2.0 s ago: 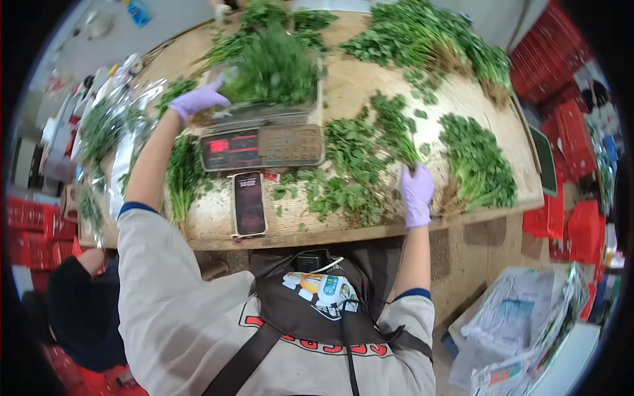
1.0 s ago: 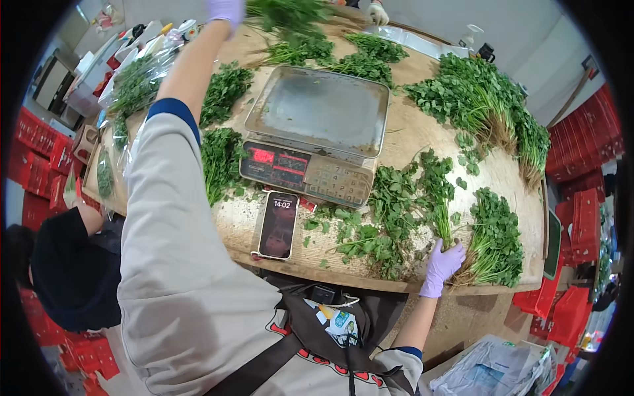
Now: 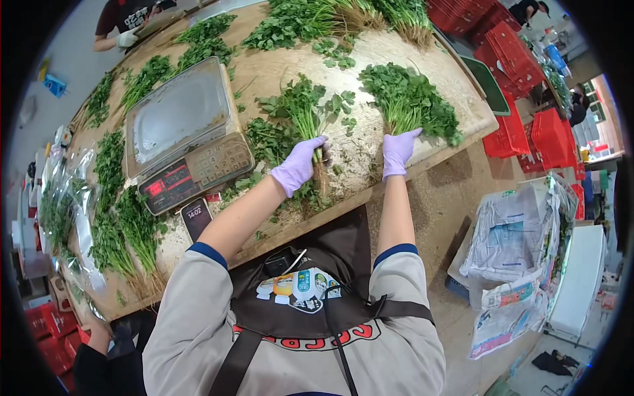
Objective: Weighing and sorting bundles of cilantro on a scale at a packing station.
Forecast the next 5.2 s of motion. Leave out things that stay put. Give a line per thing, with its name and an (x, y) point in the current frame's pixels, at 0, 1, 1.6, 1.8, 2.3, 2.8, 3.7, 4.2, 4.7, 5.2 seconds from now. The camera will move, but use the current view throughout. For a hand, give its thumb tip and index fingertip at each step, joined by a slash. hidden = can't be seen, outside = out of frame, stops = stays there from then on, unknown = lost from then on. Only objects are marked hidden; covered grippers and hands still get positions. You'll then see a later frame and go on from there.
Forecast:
cilantro bunch: (303, 114) (193, 73) (179, 108) (201, 95) (328, 114) (250, 92) (113, 142) stops
cilantro bunch: (406, 101) (381, 115) (367, 122) (359, 126) (356, 149) (347, 132) (337, 130) (329, 140) (328, 137) (194, 96)
left hand: (323, 137)/(325, 142) (185, 122)/(181, 111) (161, 143)/(146, 116) (200, 121)/(193, 126) (323, 157)/(316, 153) (225, 122)/(212, 110) (257, 149)/(261, 143) (327, 175)/(329, 168) (324, 179)/(324, 164) (173, 143)/(162, 116)
right hand: (388, 136)/(420, 131) (375, 156)/(370, 152) (356, 158)/(350, 153) (345, 162)/(341, 160) (332, 170)/(327, 168) (335, 166)/(330, 163) (335, 165)/(326, 167) (335, 177)/(326, 177) (343, 174)/(337, 176) (379, 159)/(377, 177)

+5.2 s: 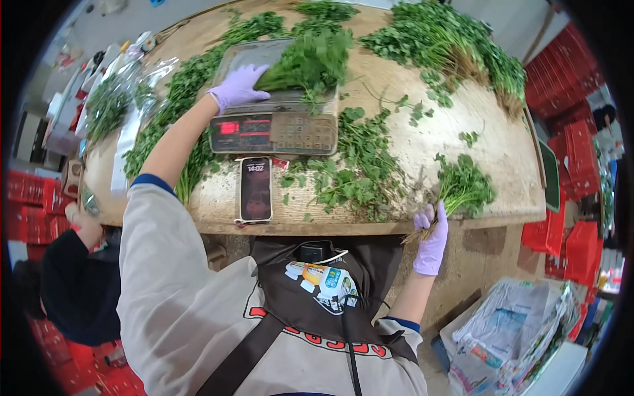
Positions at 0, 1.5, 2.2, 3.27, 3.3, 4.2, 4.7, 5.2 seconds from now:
cilantro bunch: (302, 64) (327, 41) (286, 57) stops
large pile of cilantro: (428, 40) (428, 40) (428, 40) (438, 43) (435, 43) (452, 126) stops
loose cilantro leaves and scraps: (355, 166) (355, 166) (363, 191) (372, 197) stops
small handful of cilantro sprigs: hidden hidden hidden hidden hidden hidden (437, 119) (349, 30)
left hand: (265, 96)/(265, 67) (316, 49)/(301, 29) (317, 212)/(326, 170) (427, 94)/(429, 92) (429, 95)/(430, 93) (390, 125)/(380, 117) (421, 136)/(423, 146) (328, 68)/(316, 59)
right hand: (443, 200)/(435, 215) (308, 85)/(295, 95) (347, 204)/(348, 172) (467, 60)/(476, 80) (462, 57)/(471, 76) (457, 177)/(467, 184) (444, 152)/(445, 154) (394, 174)/(403, 166)

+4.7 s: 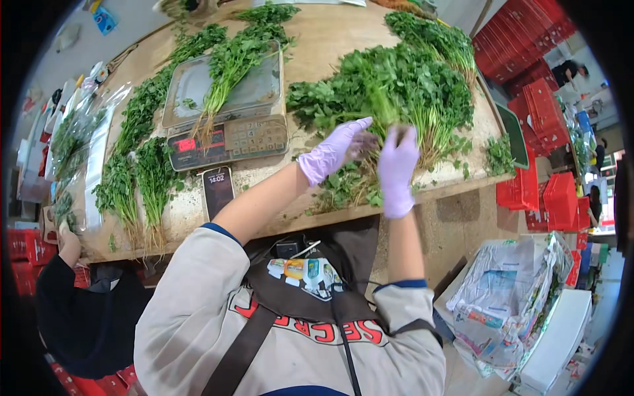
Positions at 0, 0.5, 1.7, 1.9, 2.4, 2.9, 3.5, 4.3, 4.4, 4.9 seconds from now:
cilantro bunch: (230, 71) (230, 71) (281, 84) (300, 67) (135, 52) (134, 60) stops
small handful of cilantro sprigs: (380, 99) (286, 30) hidden hidden hidden hidden hidden hidden hidden hidden
cilantro bunch: hidden hidden hidden hidden hidden hidden (343, 119) (340, 121) (336, 112) (321, 110)
left hand: (368, 118)/(372, 127) (269, 71)/(258, 64) (290, 108)/(290, 100) (262, 96)/(261, 68) (147, 34)/(139, 28) (352, 182)/(357, 180) (347, 132)/(351, 135) (333, 145)/(327, 130) (331, 142)/(323, 124) (316, 131)/(316, 125)
right hand: (393, 129)/(395, 131) (349, 159)/(357, 151) (273, 126)/(280, 127) (282, 158)/(285, 161) (376, 157)/(394, 143) (381, 156)/(405, 146) (347, 147)/(348, 149) (335, 155)/(335, 154) (336, 152)/(335, 152) (332, 137)/(326, 134)

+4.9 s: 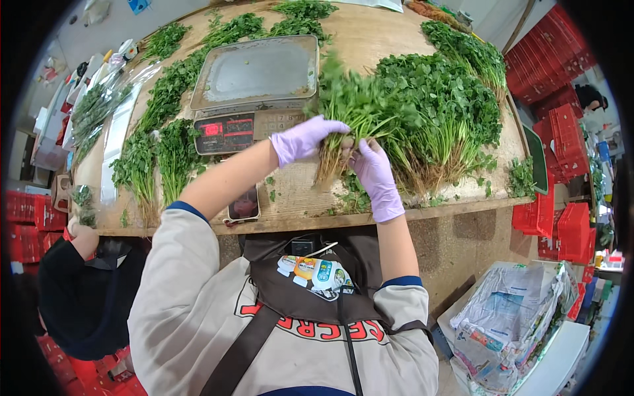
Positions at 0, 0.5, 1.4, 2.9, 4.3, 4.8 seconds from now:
cilantro bunch: (355, 111) (316, 48) (354, 84) (372, 122) (270, 66) (291, 65)
left hand: (349, 131)/(348, 125) (294, 84)/(300, 64) (316, 80)/(335, 62) (370, 140)/(375, 147) (243, 49)/(243, 47) (255, 87)/(261, 69)
right hand: (363, 139)/(357, 135) (418, 153)/(407, 152) (413, 166)/(405, 165) (373, 160)/(375, 168) (408, 162)/(399, 168) (404, 162)/(397, 167)

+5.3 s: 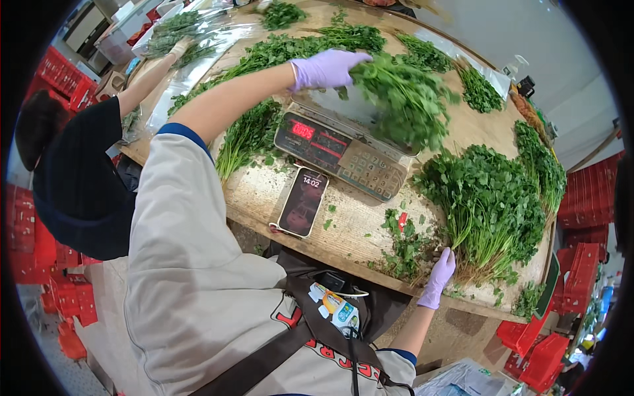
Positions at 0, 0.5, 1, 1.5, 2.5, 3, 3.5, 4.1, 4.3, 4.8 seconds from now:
cilantro bunch: (401, 97) (404, 222) outside stops
cilantro bunch: hidden hidden hidden (435, 208) (424, 190) (442, 211) (462, 132) (379, 98) (373, 96) (423, 132)
left hand: (351, 81)/(369, 60) (356, 151)/(406, 129) (332, 2)/outside (431, 214)/(435, 224) (440, 220)/(437, 227) (436, 243)/(437, 239) (453, 137)/(452, 143) (328, 91)/(328, 76) (325, 74)/(332, 55) (385, 131)/(405, 112)
right hand: (448, 248)/(442, 249) (448, 250)/(441, 249) (447, 247)/(443, 247) (448, 246)/(458, 251) (474, 257)/(474, 260) (440, 253)/(447, 251) (465, 272)/(468, 273) (456, 269)/(459, 268) stops

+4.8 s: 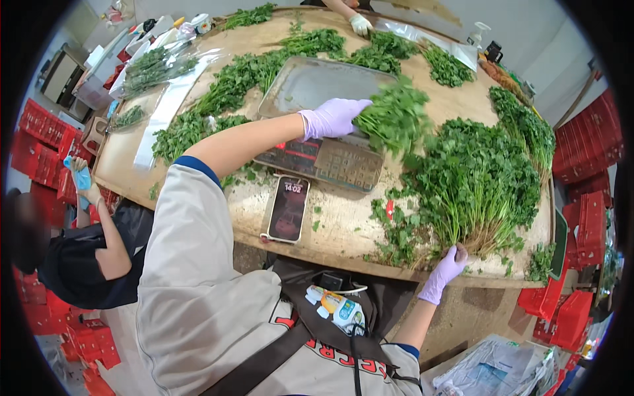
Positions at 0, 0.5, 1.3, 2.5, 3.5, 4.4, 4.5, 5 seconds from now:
cilantro bunch: (390, 117) (250, 18) (247, 41) stops
cilantro bunch: hidden hidden (412, 194) (399, 190) (420, 194) (381, 83) (353, 93) (345, 94)
left hand: (353, 125)/(368, 102) (225, 19)/(221, 0) (404, 221)/(413, 225) (405, 229)/(412, 224) (424, 226)/(424, 223) (346, 114)/(345, 111) (313, 109)/(310, 89) (296, 89)/(287, 74)
right hand: (455, 246)/(457, 244) (454, 246)/(457, 243) (404, 246)/(405, 244) (422, 244)/(426, 259) (427, 235)/(435, 238) (460, 236)/(471, 238) (448, 247)/(475, 230) (387, 348)/(393, 318)

